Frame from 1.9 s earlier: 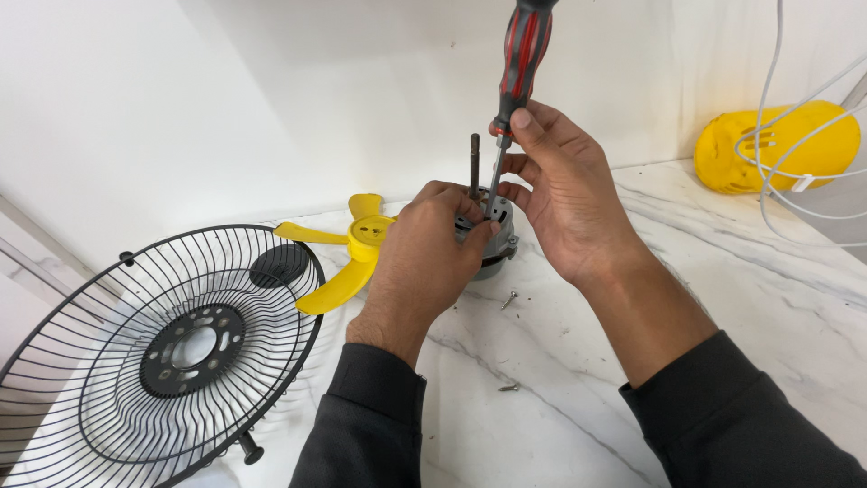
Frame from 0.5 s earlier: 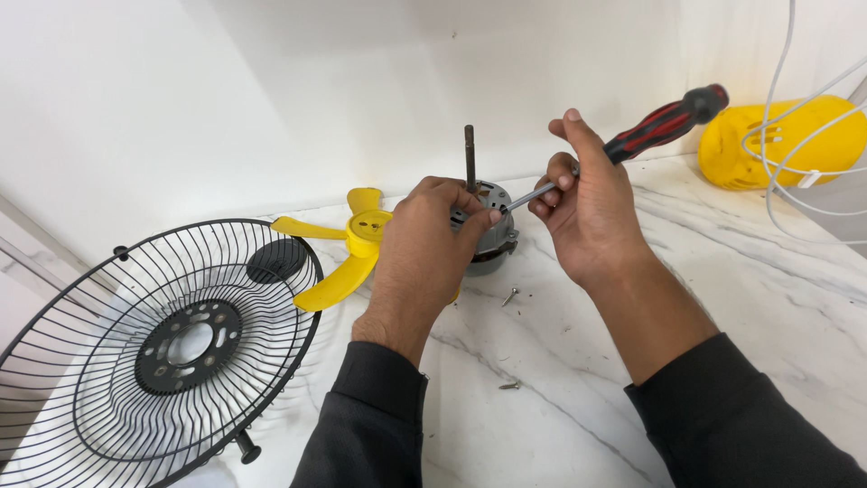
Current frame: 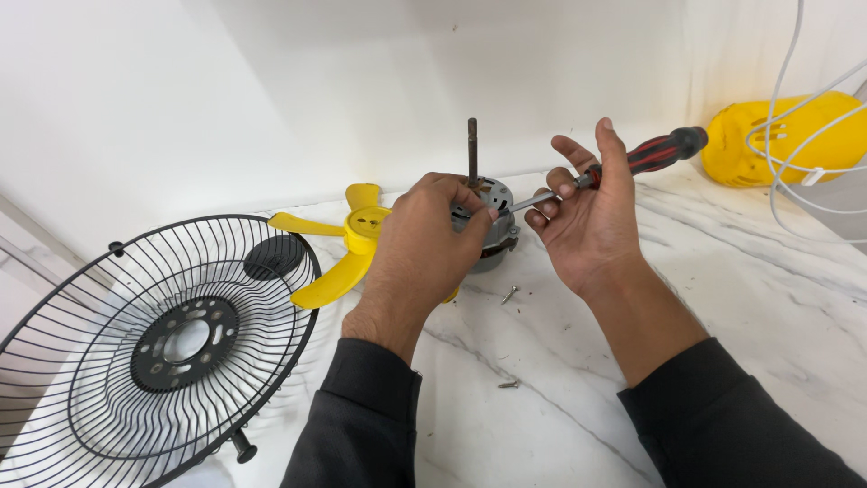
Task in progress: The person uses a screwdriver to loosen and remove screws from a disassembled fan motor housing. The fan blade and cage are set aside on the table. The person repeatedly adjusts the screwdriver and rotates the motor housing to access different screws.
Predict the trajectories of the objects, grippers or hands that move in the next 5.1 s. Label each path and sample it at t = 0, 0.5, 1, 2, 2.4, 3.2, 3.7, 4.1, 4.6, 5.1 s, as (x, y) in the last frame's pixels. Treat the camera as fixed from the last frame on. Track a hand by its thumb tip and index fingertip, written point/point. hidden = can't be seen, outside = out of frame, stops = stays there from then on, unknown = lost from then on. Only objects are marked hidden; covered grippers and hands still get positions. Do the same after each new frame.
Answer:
red and black screwdriver: (610, 169) (608, 171) (604, 173) (603, 170) (603, 166) (600, 154) stops
right hand: (607, 119)/(555, 148) (604, 127)/(554, 151) (597, 133)/(555, 151) (588, 146)/(555, 147) (587, 152)/(559, 141) (574, 144)/(555, 139) (575, 132)/(548, 138) (554, 163)/(548, 137) (554, 168)/(554, 141) (549, 163)/(561, 130)

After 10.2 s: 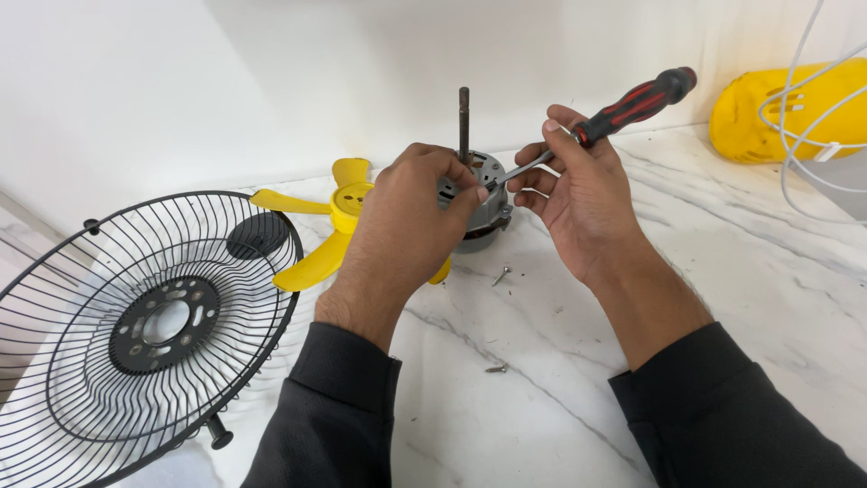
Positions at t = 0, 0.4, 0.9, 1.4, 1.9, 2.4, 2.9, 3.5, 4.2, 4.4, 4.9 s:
red and black screwdriver: (596, 127) (594, 128) (596, 122) (601, 124) (602, 114) (573, 72) (549, 58) (538, 60) (517, 46) (517, 49) (492, 50)
left hand: (480, 194)/(467, 195) (478, 207)/(470, 195) (484, 216)/(474, 189) (480, 215)/(459, 189) (481, 218)/(464, 193) (477, 203)/(472, 184) (480, 206)/(474, 187) (483, 190)/(477, 180) (485, 190)/(474, 188) stops
right hand: (553, 123)/(550, 113) (553, 122)/(549, 113) (553, 119)/(551, 106) (557, 116)/(558, 103) (558, 106)/(556, 95) (517, 86)/(531, 62) (495, 81)/(519, 44) (487, 85)/(508, 42) (480, 81)/(521, 19) (482, 80)/(523, 26) (469, 89)/(490, 72)

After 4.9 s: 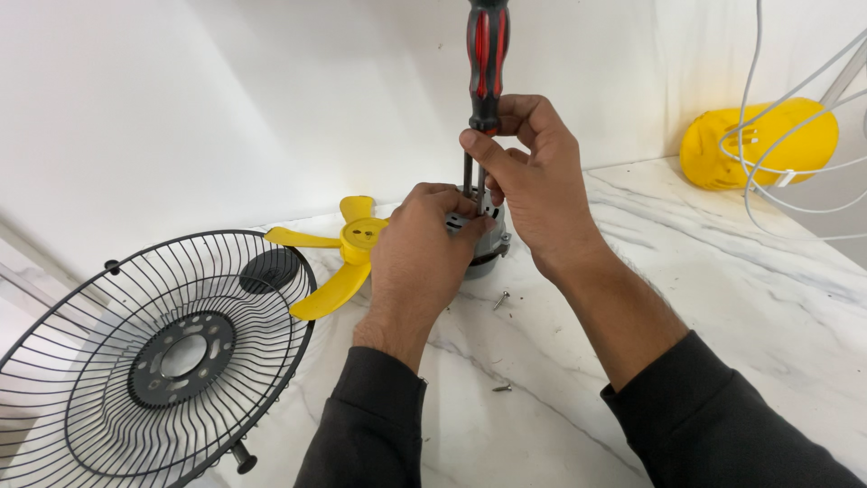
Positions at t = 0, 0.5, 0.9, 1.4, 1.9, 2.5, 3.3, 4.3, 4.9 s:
red and black screwdriver: (485, 102) (481, 100) (491, 99) (480, 104) (491, 102) (539, 118) (520, 109) (491, 102) (485, 101)
left hand: (485, 224)/(472, 221) (493, 224)/(466, 224) (484, 225)/(475, 217) (494, 229)/(472, 227) (491, 223)/(475, 216) (499, 231)/(467, 238) (485, 229)/(480, 219) (486, 228)/(474, 224) (484, 230)/(473, 226)
right hand: (466, 135)/(484, 120) (471, 131)/(490, 121) (483, 122)/(498, 115) (482, 118)/(487, 123) (485, 118)/(485, 118) (483, 118)/(489, 126) (481, 107)/(479, 100) (471, 125)/(498, 104) (474, 121)/(495, 109)

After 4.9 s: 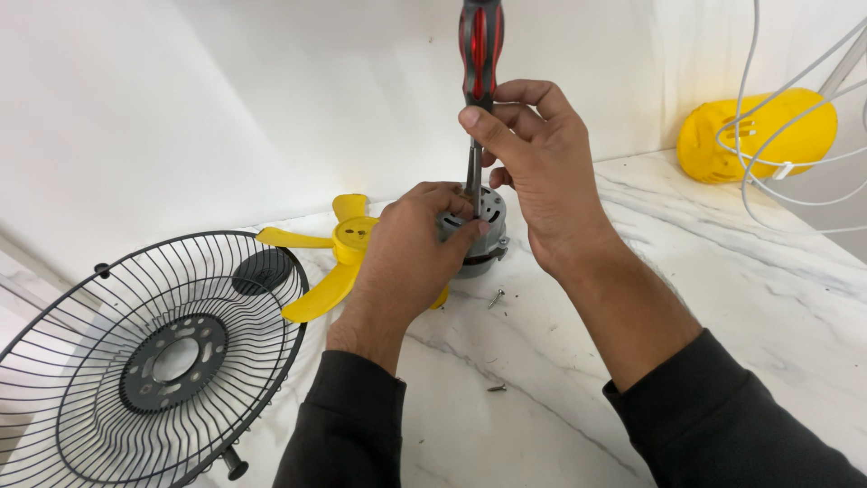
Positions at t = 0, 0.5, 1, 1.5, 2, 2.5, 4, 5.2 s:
red and black screwdriver: (478, 95) (481, 96) (472, 97) (531, 112) (530, 112) (516, 100) (492, 96) (459, 106)
right hand: (467, 116)/(490, 103) (462, 116)/(488, 108) (469, 115)/(481, 99) (486, 103)/(477, 104) (487, 92)/(481, 110) (489, 95)/(484, 95) (472, 111)/(483, 109) (445, 130)/(464, 94)

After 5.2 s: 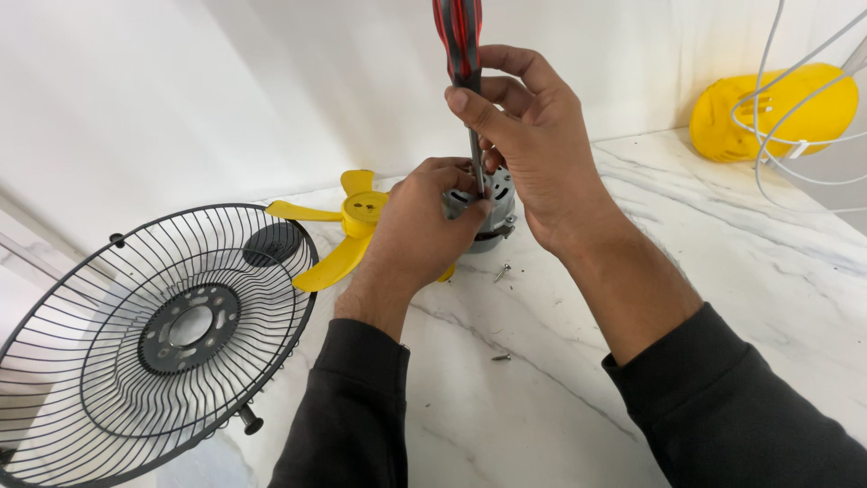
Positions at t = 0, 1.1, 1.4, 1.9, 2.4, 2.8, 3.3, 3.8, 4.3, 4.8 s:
red and black screwdriver: (465, 76) (475, 91) (467, 93) (468, 80) (480, 76) (483, 74) (482, 66) (506, 72) (494, 73) (501, 73)
right hand: (450, 100)/(469, 64) (467, 100)/(505, 87) (460, 109)/(501, 87) (462, 103)/(499, 76) (466, 100)/(499, 73) (470, 99)/(496, 73) (486, 87)/(496, 69) (483, 88)/(505, 67) (484, 92)/(507, 64) (500, 84)/(489, 73)

